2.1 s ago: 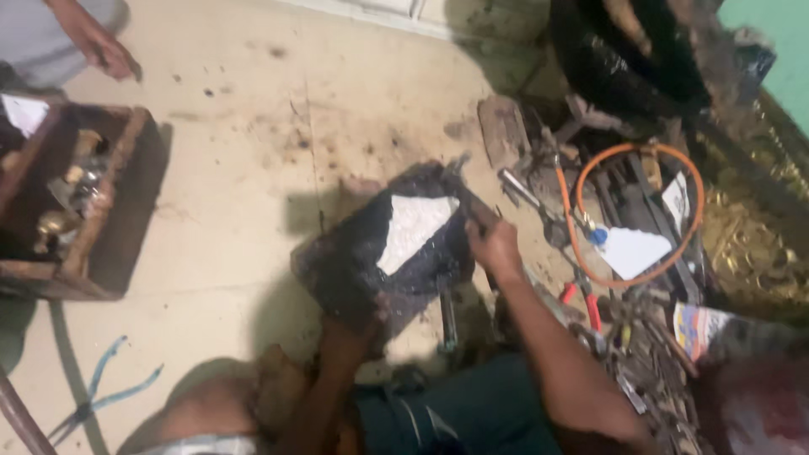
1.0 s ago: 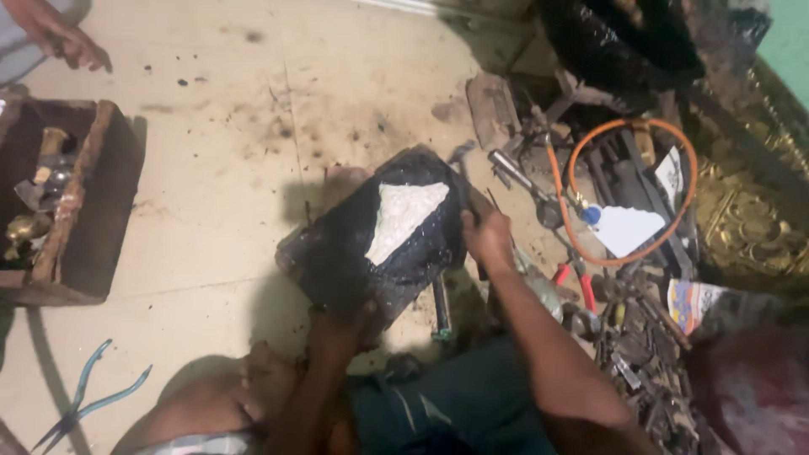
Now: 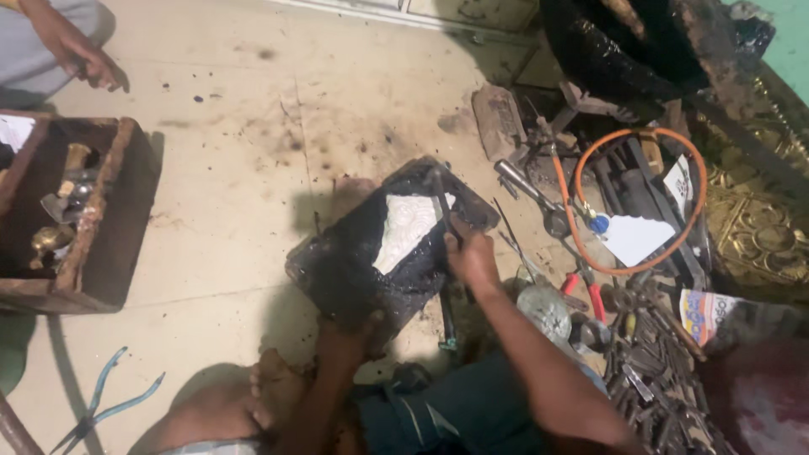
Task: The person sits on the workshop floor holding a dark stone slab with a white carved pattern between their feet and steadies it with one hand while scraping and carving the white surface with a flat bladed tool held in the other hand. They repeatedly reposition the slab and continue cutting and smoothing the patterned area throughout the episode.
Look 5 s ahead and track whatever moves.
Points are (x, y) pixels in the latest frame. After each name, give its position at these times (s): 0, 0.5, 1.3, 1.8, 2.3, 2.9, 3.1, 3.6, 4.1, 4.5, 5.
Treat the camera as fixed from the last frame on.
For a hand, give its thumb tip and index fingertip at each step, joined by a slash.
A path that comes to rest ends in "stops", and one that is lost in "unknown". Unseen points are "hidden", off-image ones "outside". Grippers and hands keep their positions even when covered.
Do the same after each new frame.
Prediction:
small metal hammer: (446, 215) (435, 218) (418, 224) (440, 220) (409, 228) (442, 220) (441, 220) (431, 218) (429, 222) (419, 258) (415, 265)
left hand: (376, 318)/(339, 314) (384, 317)/(372, 291) (383, 314)/(375, 298) (385, 314)/(378, 293) (387, 314)/(348, 301) (384, 314)/(335, 304) (382, 312)/(337, 302) (379, 318)/(367, 300) (381, 315)/(363, 299) (383, 312)/(337, 302) (385, 310)/(340, 302)
right hand: (445, 238)/(449, 216) (446, 228)/(440, 222) (430, 235)/(426, 224) (450, 233)/(448, 220) (418, 258)/(416, 241) (455, 253)/(457, 224) (463, 246)/(459, 223) (464, 236)/(452, 217) (462, 244)/(448, 225) (457, 273)/(440, 253) (451, 286)/(432, 263)

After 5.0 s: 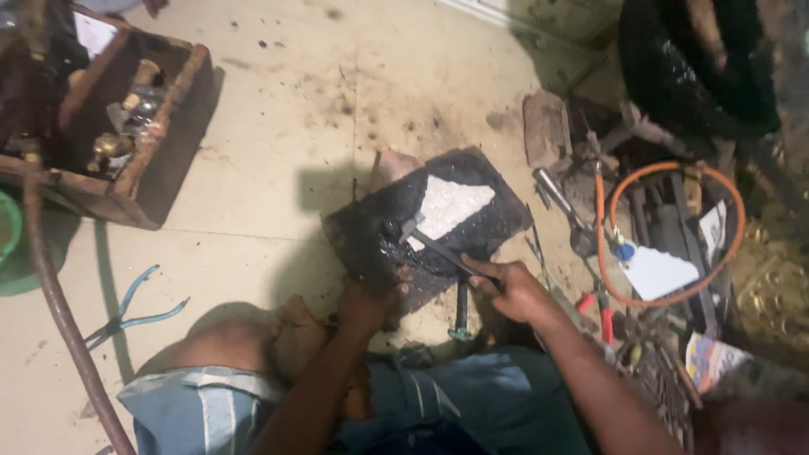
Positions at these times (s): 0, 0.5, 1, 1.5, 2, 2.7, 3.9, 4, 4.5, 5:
small metal hammer: (444, 253) (448, 251) (468, 197) (459, 190) (462, 157) (452, 207) (463, 205) (464, 206) (466, 191) (468, 205)
left hand: (404, 290)/(360, 273) (410, 289)/(395, 269) (409, 288)/(369, 271) (411, 291)/(388, 273) (411, 293)/(401, 276) (407, 290)/(374, 267) (408, 287)/(357, 274) (404, 289)/(358, 278) (403, 293)/(372, 275) (403, 289)/(381, 267)
right hand: (475, 280)/(460, 254) (484, 275)/(471, 253) (493, 223)/(483, 202) (490, 192)/(478, 182) (491, 175)/(485, 163) (466, 223)/(472, 214) (462, 230)/(464, 219) (465, 232)/(468, 222) (459, 217)/(458, 220) (474, 229)/(474, 230)

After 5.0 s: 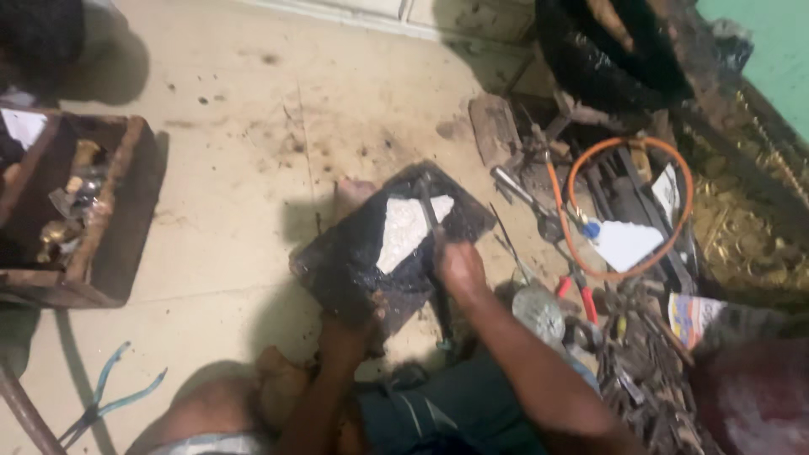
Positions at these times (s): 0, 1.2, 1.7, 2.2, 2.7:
small metal hammer: (431, 216) (443, 216) (465, 197) (438, 221) (423, 200)
left hand: (382, 311)/(357, 293) (376, 310)/(348, 308) (379, 315)/(331, 302) (375, 317)/(360, 296) (375, 317)/(367, 308)
right hand: (441, 238)/(442, 239) (449, 230)/(456, 236) (466, 231)/(470, 225) (445, 242)/(449, 228) (432, 231)/(436, 237)

